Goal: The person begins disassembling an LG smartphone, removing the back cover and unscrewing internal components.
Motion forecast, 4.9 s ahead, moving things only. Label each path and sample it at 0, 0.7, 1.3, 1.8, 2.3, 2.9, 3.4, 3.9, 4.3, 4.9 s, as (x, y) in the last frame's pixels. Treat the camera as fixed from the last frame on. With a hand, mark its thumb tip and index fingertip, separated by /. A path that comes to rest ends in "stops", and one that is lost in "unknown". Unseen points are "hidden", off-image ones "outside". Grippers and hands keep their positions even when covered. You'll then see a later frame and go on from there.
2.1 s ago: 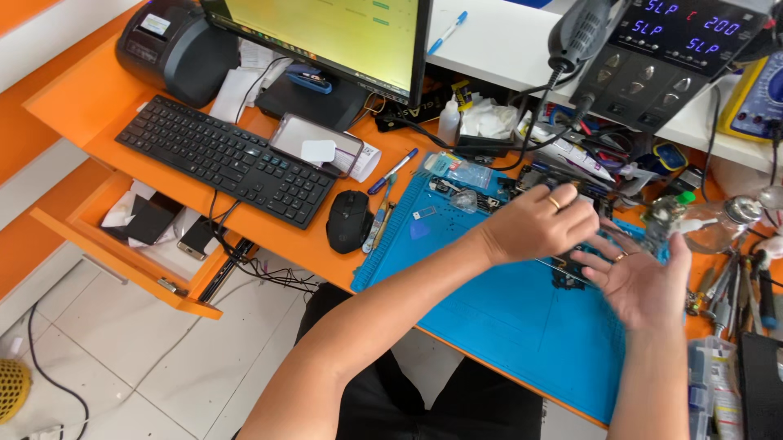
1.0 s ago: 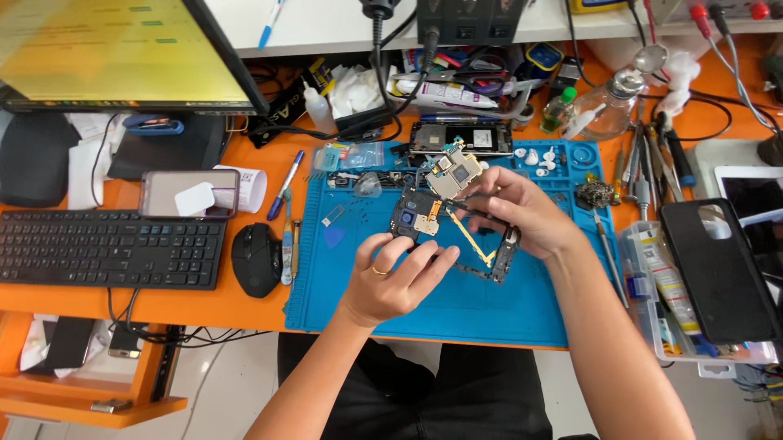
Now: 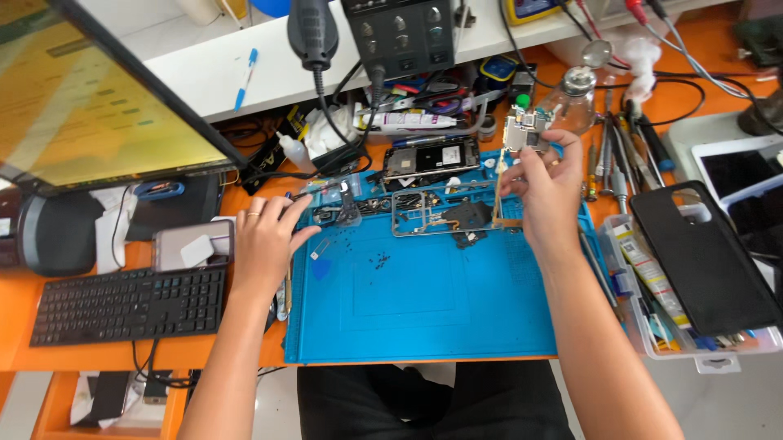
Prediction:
phone motherboard: (524, 132) (533, 134) (526, 139) (431, 202) (400, 294) (392, 311) (391, 309) (393, 315) (389, 310) (395, 313)
opened LG phone body: (431, 159) (446, 157) (432, 300) (422, 315) (422, 315) (428, 306) (419, 307) (419, 312) (422, 311) (428, 311)
left hand: (318, 228)/(307, 206) (431, 166)/(426, 170) (429, 323)/(435, 325) (391, 289)/(395, 283) (404, 323)/(397, 286) (393, 335)/(394, 307) (399, 337)/(396, 309) (385, 309)/(392, 283) (384, 334)/(391, 285) (393, 332)/(399, 299)
right hand: (527, 156)/(548, 140) (534, 158)/(550, 142) (527, 158)/(543, 149) (447, 224)/(446, 164) (417, 299)/(381, 258) (468, 249)/(451, 244) (474, 319)/(459, 294) (468, 293)/(464, 296) (457, 286)/(452, 296) (452, 340)/(472, 317)

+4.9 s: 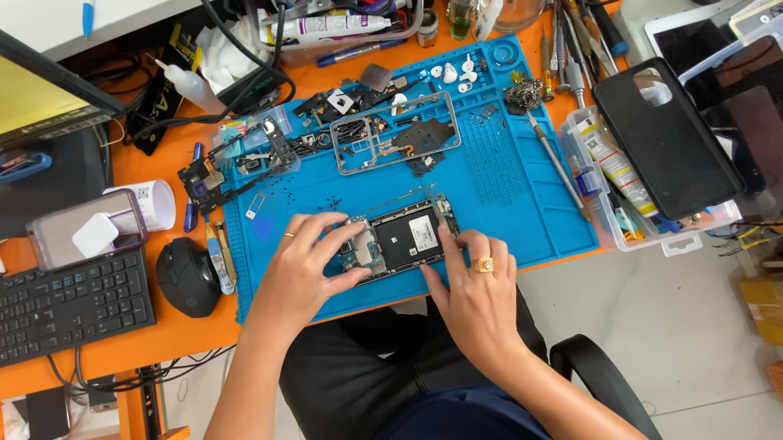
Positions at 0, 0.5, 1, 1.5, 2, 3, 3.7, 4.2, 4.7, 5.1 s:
phone motherboard: (361, 251) (366, 253) (341, 261) (361, 248) (363, 251) (355, 250) (342, 262) (362, 279) (376, 259) (417, 202)
opened LG phone body: (398, 241) (397, 244) (374, 254) (399, 236) (399, 238) (378, 242) (358, 295) (373, 321) (384, 303) (415, 246)
left hand: (363, 270)/(363, 234) (360, 276)/(362, 236) (331, 279)/(339, 254) (365, 276)/(367, 241) (367, 283)/(369, 242) (328, 278)/(321, 260) (337, 282)/(329, 252) (347, 301)/(341, 260) (359, 298)/(343, 243) (404, 323)/(396, 276)
right hand: (427, 267)/(445, 239) (423, 268)/(444, 236) (401, 286)/(422, 248) (426, 265)/(443, 231) (424, 267)/(442, 234) (398, 279)/(354, 223) (369, 265)/(355, 249) (375, 289)/(373, 283) (392, 268)/(393, 262) (431, 215)/(434, 196)

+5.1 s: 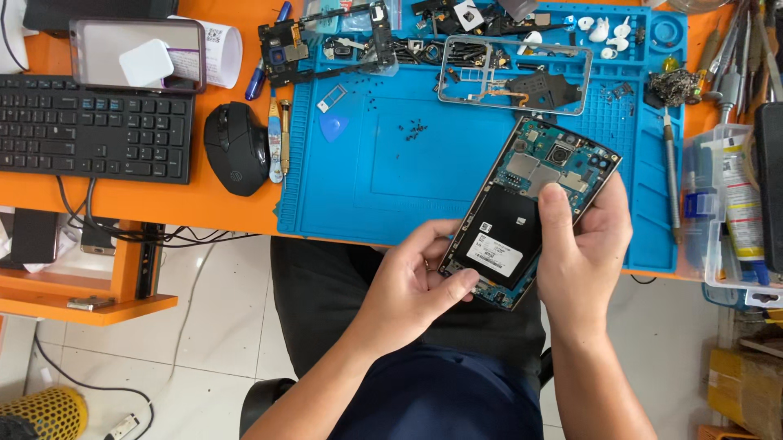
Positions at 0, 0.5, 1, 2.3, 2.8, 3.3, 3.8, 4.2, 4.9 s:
phone motherboard: (553, 165) (538, 161) (520, 172) (439, 192) stops
opened LG phone body: (529, 213) (518, 210) (503, 215) (479, 201) stops
silver metal phone frame: (514, 75) (514, 75) (514, 75) (514, 75) (504, 85) outside outside stops
flat black cover piece: (543, 93) (543, 93) (543, 93) (543, 93) (543, 93) (543, 93) (543, 93) (529, 102) (518, 110)
left hand: (480, 287)/(478, 235) (481, 277)/(474, 235) (474, 281)/(467, 238) (389, 275)/(399, 259) (398, 163)/(413, 166) (341, 154)/(348, 157) (353, 156)/(367, 159) (363, 155)/(379, 157) (366, 162)/(380, 162)
right hand: (556, 186)/(564, 166) (544, 183)/(550, 161) (525, 195)/(526, 196) (453, 200)/(453, 159) (506, 130)/(517, 58) (782, 134)/outside (633, 114)/(643, 88) (543, 120)/(531, 85) (532, 135)/(526, 79)

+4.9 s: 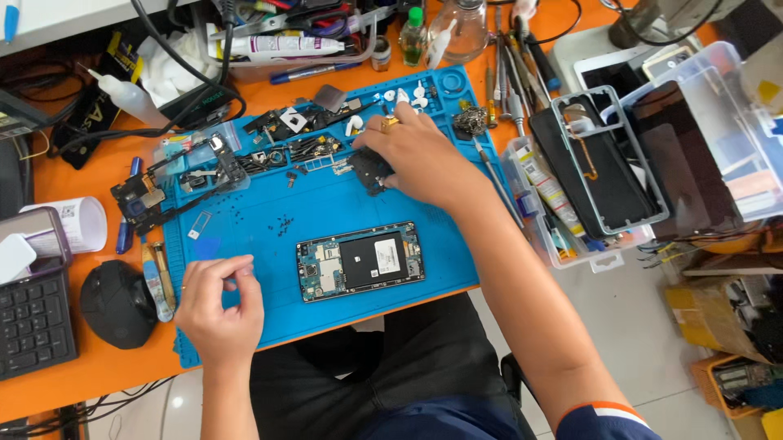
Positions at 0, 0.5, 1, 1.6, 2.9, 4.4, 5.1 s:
flat black cover piece: (372, 170) (376, 162) (379, 156) (380, 157) (378, 161) (401, 174) (454, 172)
small gold screwdriver: (165, 276) (165, 276) (165, 276) (165, 276) (205, 251) (221, 254) (220, 264)
left hand: (236, 270)/(250, 265) (218, 273)/(229, 268) (220, 275)/(231, 270) (213, 278)/(224, 273) (209, 265)/(211, 269) (225, 268)/(223, 268) (223, 282)/(221, 279)
right hand: (386, 189)/(359, 150) (391, 186)/(354, 149) (394, 188)/(368, 142) (394, 190)/(366, 144) (393, 189)/(383, 147) (397, 151)/(382, 163) (479, 166)/(478, 150)

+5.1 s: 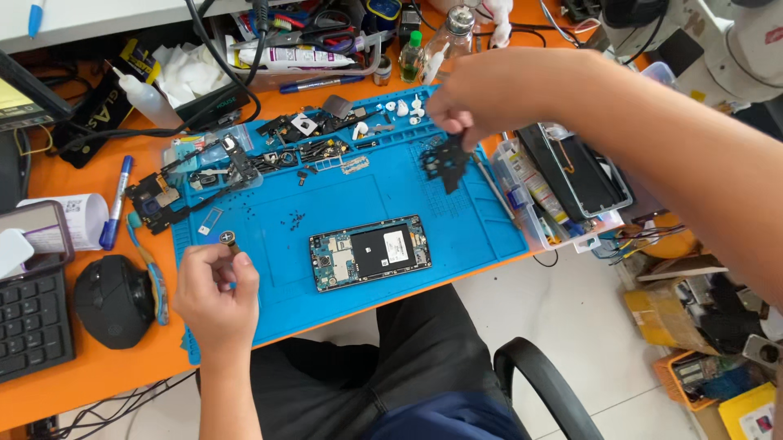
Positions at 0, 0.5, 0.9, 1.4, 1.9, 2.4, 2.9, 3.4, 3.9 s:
small gold screwdriver: (231, 246) (199, 249) (223, 210) (252, 176) (219, 174) (200, 181) (254, 174) (220, 172) (202, 175)
left hand: (238, 260)/(233, 260) (211, 257)/(212, 256) (239, 217)/(238, 218) (265, 184)/(261, 182) (230, 179)/(228, 180) (210, 188)/(211, 185) (269, 184)/(262, 179) (232, 181)/(229, 178) (212, 178)/(209, 179)
right hand: (470, 152)/(470, 138) (461, 145)/(449, 120) (333, 96)/(328, 90) (342, 111)/(334, 108) (343, 111)/(335, 110) (343, 112)/(335, 112) (341, 110)/(334, 108) (341, 112)/(334, 111) (340, 119)/(330, 118)

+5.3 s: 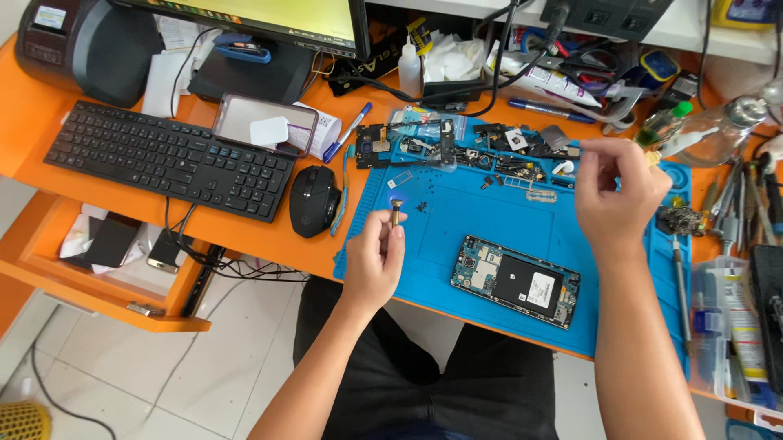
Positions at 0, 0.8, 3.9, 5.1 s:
black plastic phone midframe: (405, 144) (405, 144) (514, 213) (462, 206)
opened LG phone body: (515, 281) (502, 276) (470, 283) (470, 283)
small gold screwdriver: (395, 215) (399, 223) hidden (382, 194)
left hand: (401, 234)/(407, 227) (408, 239)/(408, 234) (495, 206)/(478, 221) (404, 228)/(399, 178)
right hand: (593, 152)/(585, 158) (490, 307)/(483, 255) (538, 186)/(515, 197) (488, 250)/(477, 183)

